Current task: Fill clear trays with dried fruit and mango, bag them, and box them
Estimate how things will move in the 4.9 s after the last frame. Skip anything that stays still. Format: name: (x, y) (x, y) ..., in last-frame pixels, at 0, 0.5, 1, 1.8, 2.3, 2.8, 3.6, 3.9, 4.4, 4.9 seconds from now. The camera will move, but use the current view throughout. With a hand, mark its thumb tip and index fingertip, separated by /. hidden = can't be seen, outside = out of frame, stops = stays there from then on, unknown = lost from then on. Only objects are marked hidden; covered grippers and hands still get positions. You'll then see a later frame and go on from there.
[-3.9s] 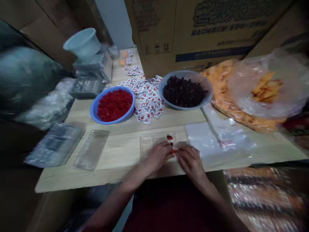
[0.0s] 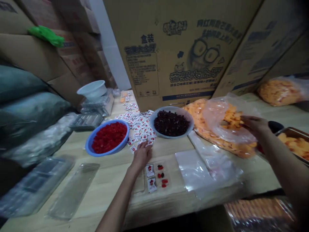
orange mango piece: hidden hidden hidden (162, 167) (142, 175) (144, 170) (142, 173) stops
orange mango piece: hidden hidden hidden (170, 170) (154, 177) (155, 180) (141, 178) (141, 183) stops
left hand: (149, 151)/(153, 146) (146, 139)/(147, 136) (142, 157)/(142, 152) (164, 174)/(162, 165) (136, 176)/(143, 166) (140, 170)/(142, 171) (136, 181)/(141, 174) (134, 183)/(138, 176) (137, 180)/(137, 180) (144, 184)/(140, 167)

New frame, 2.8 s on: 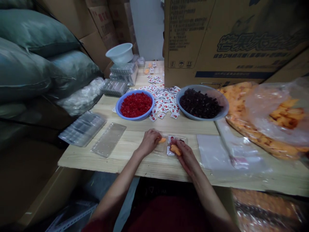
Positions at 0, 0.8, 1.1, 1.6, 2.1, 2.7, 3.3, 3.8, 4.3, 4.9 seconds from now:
orange mango piece: (175, 150) (163, 145) (160, 149) stops
left hand: (161, 139)/(162, 140) (161, 145)/(165, 141) (156, 147)/(159, 143) (158, 146)/(157, 146) (166, 150)/(164, 136) (120, 138)/(118, 141) stops
right hand: (177, 141)/(174, 141) (171, 134)/(162, 134) (164, 140)/(161, 136) (162, 143)/(158, 140) (184, 139)/(169, 138) (179, 144)/(171, 144) (179, 150)/(173, 150) (176, 149)/(170, 150) stops

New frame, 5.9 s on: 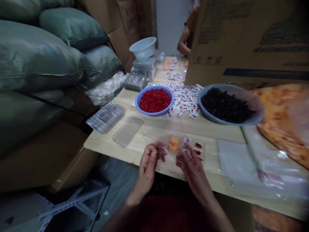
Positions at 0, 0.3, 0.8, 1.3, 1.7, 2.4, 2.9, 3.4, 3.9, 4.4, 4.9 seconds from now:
clear compartment tray: (186, 148) (186, 148) (186, 146) (187, 155) (185, 148) (178, 145) (200, 148) (208, 158) (216, 162) stops
clear tray lid: (165, 144) (187, 149) (188, 144) (194, 155) (192, 148) (183, 145) (210, 150) (219, 159) (228, 164) stops
orange mango piece: (175, 141) (175, 141) (175, 141) (176, 149) (173, 145) (167, 144) (187, 146) (194, 154) (202, 157) (202, 157) (205, 158)
orange mango piece: (173, 148) (173, 148) (173, 148) (174, 156) (175, 154) (170, 153) (189, 156) (196, 164) (204, 167) (204, 168) (207, 169)
small white and red sachet: (187, 141) (187, 141) (187, 141) (190, 149) (187, 141) (179, 138) (200, 140) (210, 151) (221, 156) stops
small white and red sachet: (185, 154) (185, 154) (185, 154) (186, 161) (187, 154) (181, 149) (202, 153) (210, 166) (217, 170) (217, 171) (220, 172)
red dried fruit piece: hidden (198, 158) (198, 158) (200, 168) (202, 154) (194, 148) (221, 154) (226, 168) hidden hidden hidden
left hand: (152, 150)/(154, 151) (168, 146)/(164, 139) (171, 133)/(172, 130) (176, 147)/(171, 140) (180, 150)/(179, 145) (174, 148)/(174, 144) (195, 151)/(194, 146) (202, 159)/(198, 152) (211, 166)/(208, 157) (210, 164)/(207, 157) (213, 164)/(209, 158)
right hand: (187, 154)/(186, 143) (206, 156)/(207, 148) (204, 146)/(205, 140) (207, 155)/(210, 144) (230, 161)/(227, 155) (235, 162)/(240, 172) (235, 162)/(237, 168) (239, 163)/(238, 166) (239, 157)/(238, 158) (237, 161)/(236, 160) (234, 161)/(231, 162)

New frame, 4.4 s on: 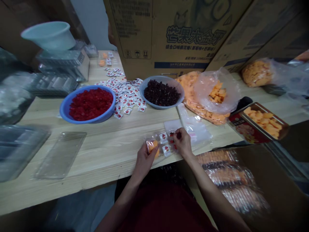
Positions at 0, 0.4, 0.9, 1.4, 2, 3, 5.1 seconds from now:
clear compartment tray: (163, 144) (164, 144) (175, 143) (180, 140) (186, 144) outside hidden
clear tray lid: (163, 143) (164, 143) (176, 142) (180, 139) (186, 144) outside hidden
clear plastic bag: (175, 131) (175, 132) (180, 136) (183, 138) (189, 143) outside hidden
orange mango piece: (152, 144) (155, 144) (166, 145) (169, 142) hidden hidden hidden
orange mango piece: (156, 152) (159, 152) (171, 153) (172, 149) hidden hidden hidden
small white and red sachet: (164, 137) (165, 137) (174, 136) (178, 133) (183, 138) hidden hidden
small white and red sachet: (167, 150) (169, 149) (176, 146) (182, 143) (188, 148) hidden hidden
left hand: (157, 147)/(156, 142) (160, 146)/(158, 142) (170, 147)/(168, 144) unknown
right hand: (175, 135)/(175, 135) (173, 136)/(172, 138) (181, 152)/(179, 155) (175, 153)/(174, 156) (168, 169)/(173, 149) outside (151, 175)/(146, 168)

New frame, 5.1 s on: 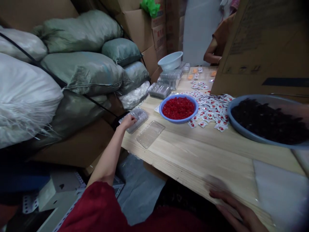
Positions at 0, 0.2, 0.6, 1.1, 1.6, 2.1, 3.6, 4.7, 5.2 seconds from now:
clear compartment tray: (135, 118) (136, 118) (139, 117) (214, 162) (234, 153) stops
red dried fruit piece: hidden hidden hidden hidden hidden (191, 100) (249, 150) stops
dark dried fruit piece: hidden hidden hidden hidden hidden hidden hidden (290, 132) (236, 169)
right hand: (219, 208)/(211, 194) (216, 200)/(209, 190) (210, 186)/(204, 177) (228, 175)/(232, 164) (293, 153)/(287, 146) (289, 124)/(280, 121) (252, 153)/(247, 149) (291, 133)/(294, 132) (239, 170)/(230, 167)

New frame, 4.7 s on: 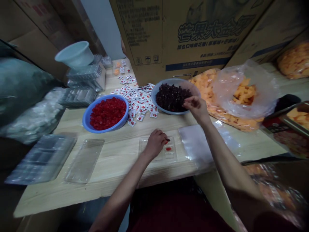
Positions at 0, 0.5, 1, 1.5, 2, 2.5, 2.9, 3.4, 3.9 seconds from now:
small white and red sachet: hidden hidden hidden hidden hidden (141, 121) (156, 135) (155, 137) (154, 137)
dark dried fruit piece: (184, 104) (170, 146) (169, 144) stops
left hand: (167, 140)/(168, 141) (115, 118)/(114, 115) (114, 119)/(112, 117) (174, 149)/(175, 149) (145, 126)/(146, 124) (143, 124)/(143, 124) (153, 134)/(155, 132) (156, 139)/(157, 136) (147, 121)/(148, 120)
right hand: (183, 105)/(184, 104) (170, 147)/(166, 148) (175, 144)/(170, 143) (180, 146)/(176, 146) (174, 154)/(169, 148) (175, 143)/(171, 137) (182, 109)/(179, 108) (174, 108)/(172, 107) (163, 101)/(163, 103)

